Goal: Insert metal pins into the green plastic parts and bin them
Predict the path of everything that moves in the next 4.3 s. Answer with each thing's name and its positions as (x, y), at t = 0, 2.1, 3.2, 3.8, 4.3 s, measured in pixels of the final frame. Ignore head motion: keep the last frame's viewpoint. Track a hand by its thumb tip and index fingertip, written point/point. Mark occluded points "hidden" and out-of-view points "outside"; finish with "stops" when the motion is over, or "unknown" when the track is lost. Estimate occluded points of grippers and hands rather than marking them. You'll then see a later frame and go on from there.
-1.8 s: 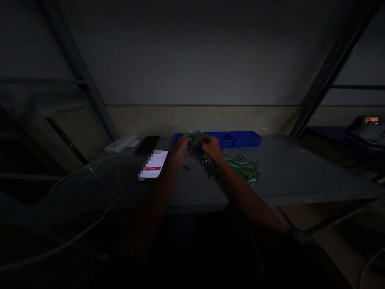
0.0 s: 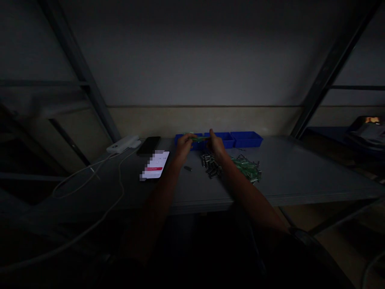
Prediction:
left hand: (192, 142)/(196, 136) (191, 134)/(194, 141) (195, 145)/(199, 140) (188, 133)/(193, 138) (198, 143)/(202, 138)
right hand: (209, 129)/(204, 142) (203, 144)/(196, 139) (205, 135)/(206, 143) (202, 145)/(195, 141) unknown

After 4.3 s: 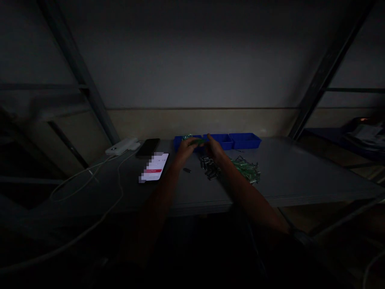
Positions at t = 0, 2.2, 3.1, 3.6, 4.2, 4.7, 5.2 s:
green plastic part: (201, 142) (189, 140) (194, 141) hidden hidden hidden hidden
green plastic part: hidden hidden (226, 167) (203, 144) (211, 144) (204, 141) (208, 139)
left hand: (197, 144)/(201, 140) (206, 162)/(212, 155) (228, 171)/(229, 166) (199, 142)/(202, 142) (208, 145)/(209, 147) (201, 141)/(203, 144) (207, 144)/(208, 144)

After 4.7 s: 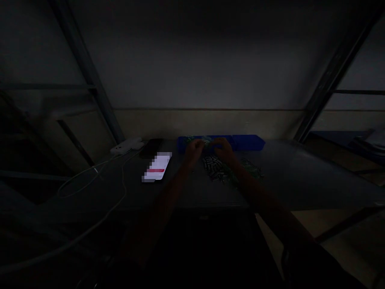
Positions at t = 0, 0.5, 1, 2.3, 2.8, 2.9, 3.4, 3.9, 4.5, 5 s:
right hand: (213, 147)/(211, 145) (213, 142)/(215, 149) (211, 148)/(209, 147) (209, 145)/(207, 143) (211, 141)/(210, 147) (212, 138)/(211, 148) (213, 143)/(212, 148) (209, 149)/(204, 146) (210, 142)/(209, 147) (209, 149)/(203, 146)

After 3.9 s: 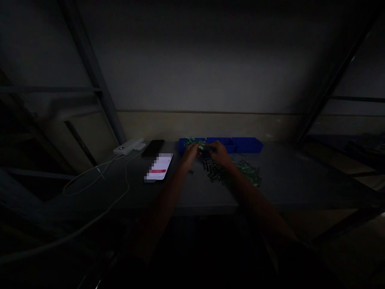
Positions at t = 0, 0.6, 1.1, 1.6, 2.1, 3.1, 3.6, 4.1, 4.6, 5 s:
right hand: (209, 151)/(204, 148) (210, 144)/(210, 149) (209, 151)/(204, 147) (205, 158)/(201, 152) (203, 146)/(205, 156) (208, 150)/(204, 149) (211, 140)/(209, 151) (209, 144)/(210, 148) (206, 150)/(202, 148) (209, 140)/(207, 152)

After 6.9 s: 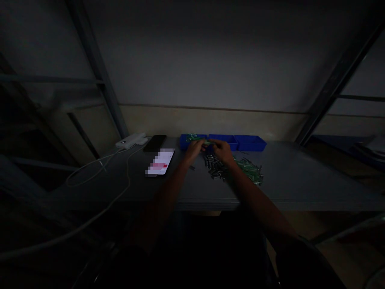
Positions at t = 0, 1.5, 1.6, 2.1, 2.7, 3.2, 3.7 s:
right hand: (213, 146)/(207, 141) (210, 144)/(208, 139) (211, 147)/(207, 140) (219, 132)/(213, 145) (213, 140)/(212, 142) (215, 146)/(209, 145) (210, 139)/(214, 149)

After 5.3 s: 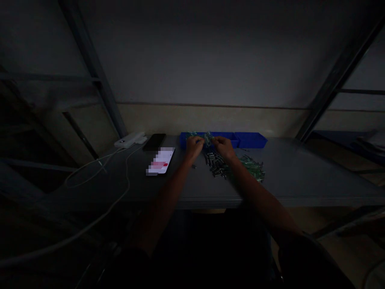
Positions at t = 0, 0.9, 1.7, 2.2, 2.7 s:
left hand: (202, 140)/(205, 143) (202, 144)/(205, 140) (201, 133)/(202, 139) (204, 135)/(202, 134) (204, 142)/(208, 141)

